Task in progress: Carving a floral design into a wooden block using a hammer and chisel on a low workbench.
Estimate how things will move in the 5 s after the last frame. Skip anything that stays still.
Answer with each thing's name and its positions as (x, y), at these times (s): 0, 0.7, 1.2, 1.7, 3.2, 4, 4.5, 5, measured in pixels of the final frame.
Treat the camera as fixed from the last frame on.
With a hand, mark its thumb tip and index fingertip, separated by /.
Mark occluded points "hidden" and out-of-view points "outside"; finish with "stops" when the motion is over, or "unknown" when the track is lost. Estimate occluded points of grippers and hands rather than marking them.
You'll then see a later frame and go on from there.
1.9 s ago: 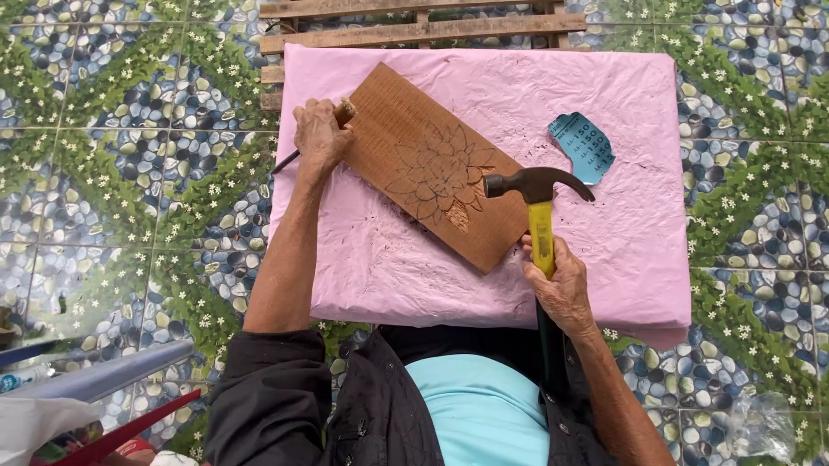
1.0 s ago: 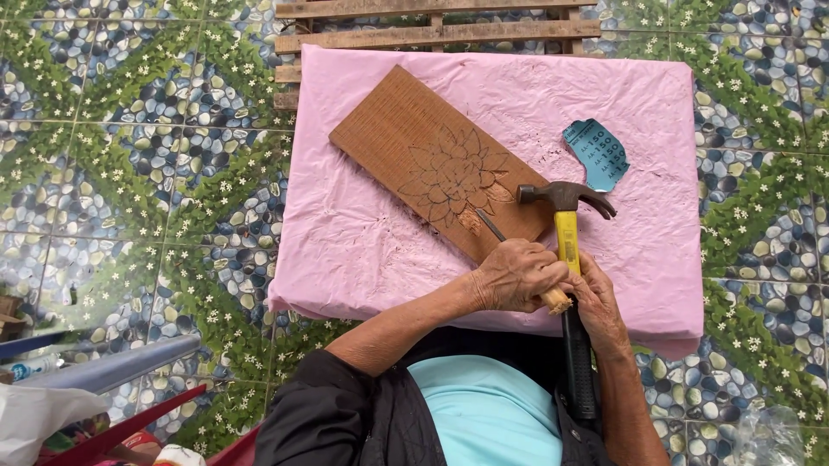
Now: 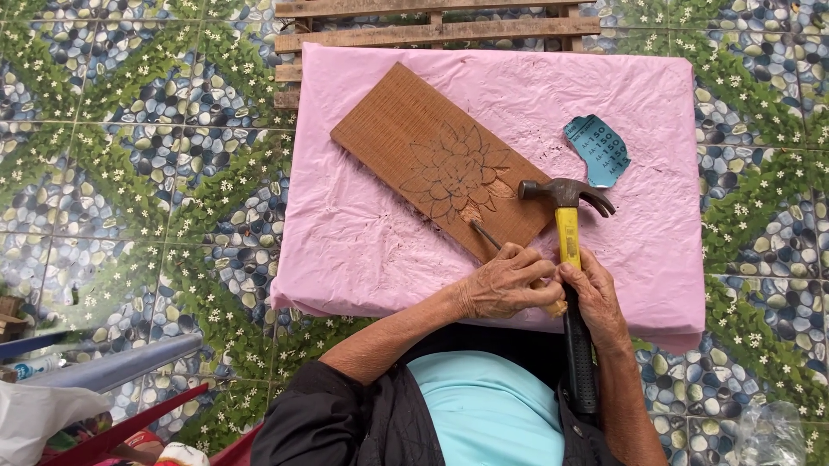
claw hammer with yellow and black handle: (571, 271) (572, 271) (571, 271) (571, 271) (600, 377) (605, 385) (621, 393) (602, 368)
chisel with wooden handle: (518, 267) (513, 260) (511, 257) (510, 258) (512, 245) (513, 245) (513, 244) (508, 241)
left hand: (544, 288)/(553, 288) (548, 301)/(539, 286) (547, 299)/(538, 279) (548, 288)/(530, 279) (554, 258)/(537, 262) (547, 248)/(534, 259) (547, 244)/(538, 253) (551, 250)/(535, 253)
right hand: (572, 261)/(566, 252) (562, 263)/(558, 255) (564, 264)/(559, 255) (570, 264)/(566, 254) (577, 378)/(597, 377) (584, 374)/(581, 370) (591, 369)/(592, 371) (576, 359)/(583, 352)

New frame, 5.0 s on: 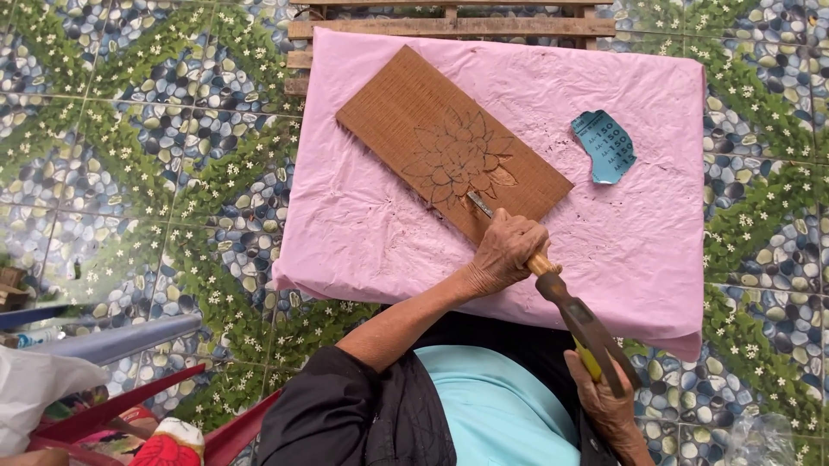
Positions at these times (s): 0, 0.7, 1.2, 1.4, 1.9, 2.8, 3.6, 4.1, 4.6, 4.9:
claw hammer with yellow and black handle: (596, 366) (597, 362) (608, 366) (593, 354) (604, 370) (603, 363) (599, 362) (588, 346) (605, 357) (596, 357)
chisel with wooden handle: (510, 234) (514, 234) (513, 228) (510, 225) (506, 226) (510, 227) (507, 223) (503, 220) stops
left hand: (553, 245)/(536, 248) (552, 234)/(536, 242) (548, 228)/(534, 236) (550, 228)/(533, 235) (542, 225)/(531, 233) (551, 228)/(535, 233) (544, 224)/(529, 231) (544, 225)/(525, 231) (540, 211)/(526, 220) (544, 211)/(530, 220)
right hand: (571, 357)/(578, 350) (576, 350)/(579, 351) (579, 348)/(588, 372) (571, 343)/(582, 365) (572, 350)/(580, 364) (579, 348)/(577, 345) (571, 348)/(570, 343) (560, 338)/(567, 346) (575, 343)/(578, 350) (568, 346)/(575, 333)

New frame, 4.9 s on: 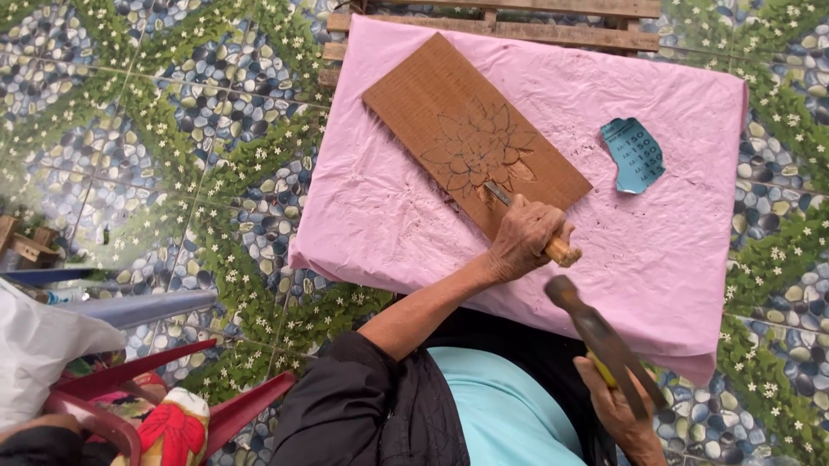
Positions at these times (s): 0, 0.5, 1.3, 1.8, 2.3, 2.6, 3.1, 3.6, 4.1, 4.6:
claw hammer with yellow and black handle: (610, 375) (623, 363) (626, 361) (627, 359) (629, 356) (617, 347) (617, 342) (653, 334) (645, 300) (652, 289)
chisel with wooden handle: (528, 223) (529, 219) (535, 215) (536, 217) (532, 215) (530, 216) (531, 212) (499, 238) (454, 178) (458, 180)
left hand: (569, 223)/(554, 230) (571, 219)/(553, 227) (581, 215)/(560, 226) (581, 217)/(560, 225) (574, 213)/(555, 222) (571, 212)/(554, 222) (575, 209)/(557, 219) (549, 245)/(528, 240) (479, 178)/(485, 172) (477, 171)/(478, 173)
right hand: (581, 361)/(589, 349) (592, 346)/(591, 362) (596, 347)/(597, 362) (598, 352)/(601, 356) (597, 342)/(596, 359) (589, 333)/(592, 354) (591, 332)/(592, 351) (627, 325)/(645, 317) (608, 291)/(631, 279) (607, 281)/(632, 265)

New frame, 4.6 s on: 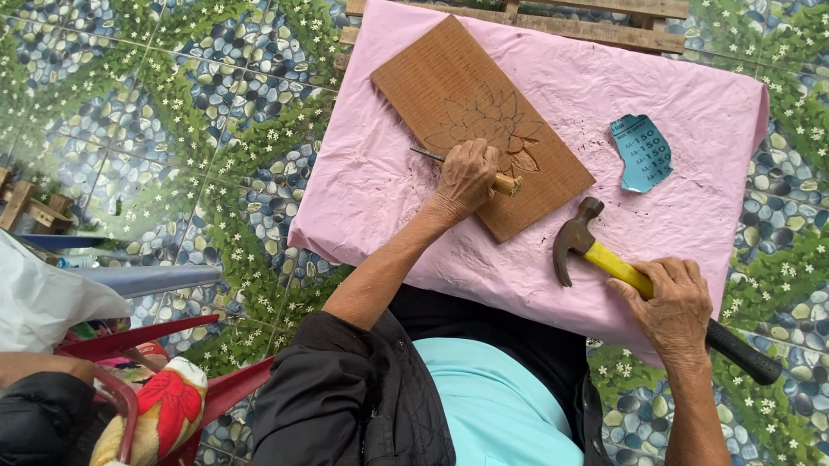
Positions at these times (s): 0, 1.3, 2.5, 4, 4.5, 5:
chisel with wooden handle: (466, 168) (424, 212) (370, 217) (391, 260) (388, 161) (501, 101)
left hand: (486, 161)/(487, 163) (464, 211)/(456, 201) (410, 205)/(396, 213) (425, 259)/(421, 240) (408, 161)/(410, 147) (517, 93)/(522, 69)
right hand: (608, 280)/(636, 265) (492, 160)/(501, 162) (483, 197)/(491, 198) unknown

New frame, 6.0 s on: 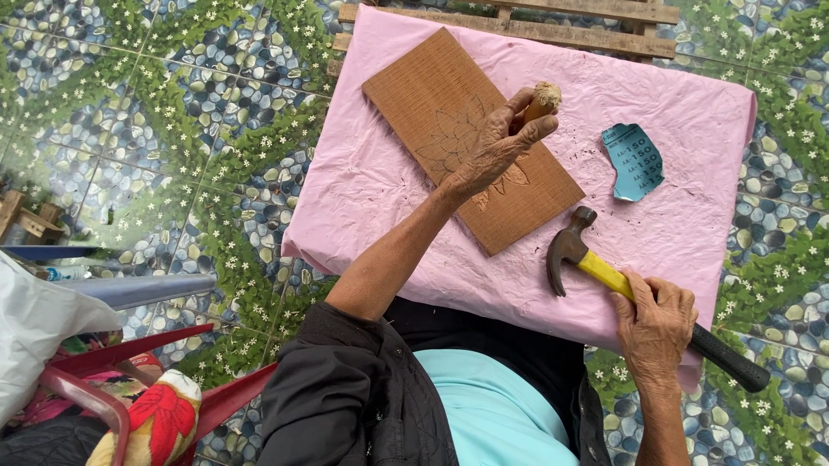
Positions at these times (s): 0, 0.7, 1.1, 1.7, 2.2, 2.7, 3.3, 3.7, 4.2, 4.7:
chisel with wooden handle: (528, 116) (542, 109) (545, 109) (530, 114) (438, 195) (441, 193) (483, 139) (516, 107) (533, 110) (523, 114)
left hand: (555, 121)/(557, 103) (577, 106)/(571, 97) (575, 108)/(577, 94) (559, 116)/(554, 110) (470, 203)/(489, 181) (471, 203)/(480, 187) (508, 125)/(511, 107) (539, 98)/(540, 78) (549, 95)/(564, 87) (538, 101)/(553, 102)
right hand: (615, 292)/(628, 270) (614, 292)/(629, 271) (614, 295)/(631, 273) (614, 294)/(632, 274) (613, 294)/(631, 274) (614, 295)/(631, 275) (636, 298)/(635, 286) (643, 286)/(621, 291) (637, 291)/(619, 293) (630, 294)/(610, 295)

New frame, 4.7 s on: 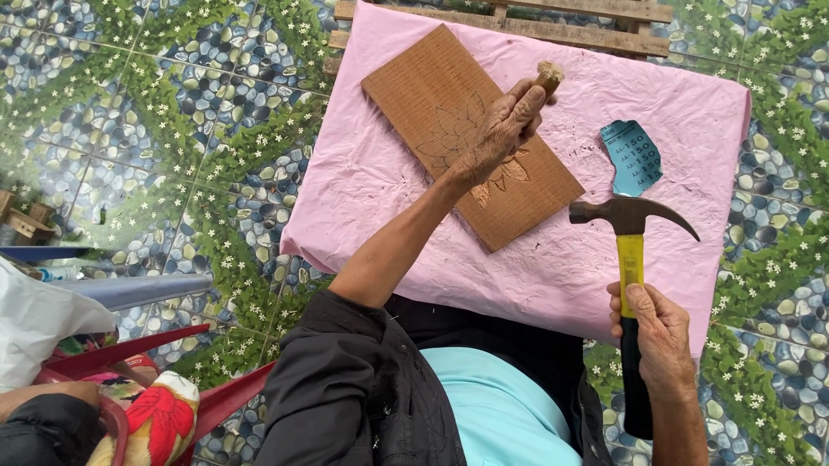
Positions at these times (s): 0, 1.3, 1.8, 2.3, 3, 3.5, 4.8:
claw hammer with yellow and black handle: (632, 295) (596, 294) (602, 299) (602, 300) (591, 298) (589, 298) (618, 372)
chisel with wooden handle: (525, 107) (537, 246) (536, 259) (544, 273) (528, 248) (515, 233) (510, 229)
left hand: (540, 94)/(554, 95) (575, 260)/(564, 260) (578, 279)/(577, 277) (579, 325)/(592, 279) (566, 288)/(551, 277) (554, 257)/(536, 262) (554, 241)/(531, 249)
right hand: (631, 286)/(610, 288) (574, 286)/(580, 284) (580, 295)/(587, 286) (594, 296)/(592, 277) (578, 284)/(574, 284) (574, 283)/(571, 284) (593, 353)/(596, 349)

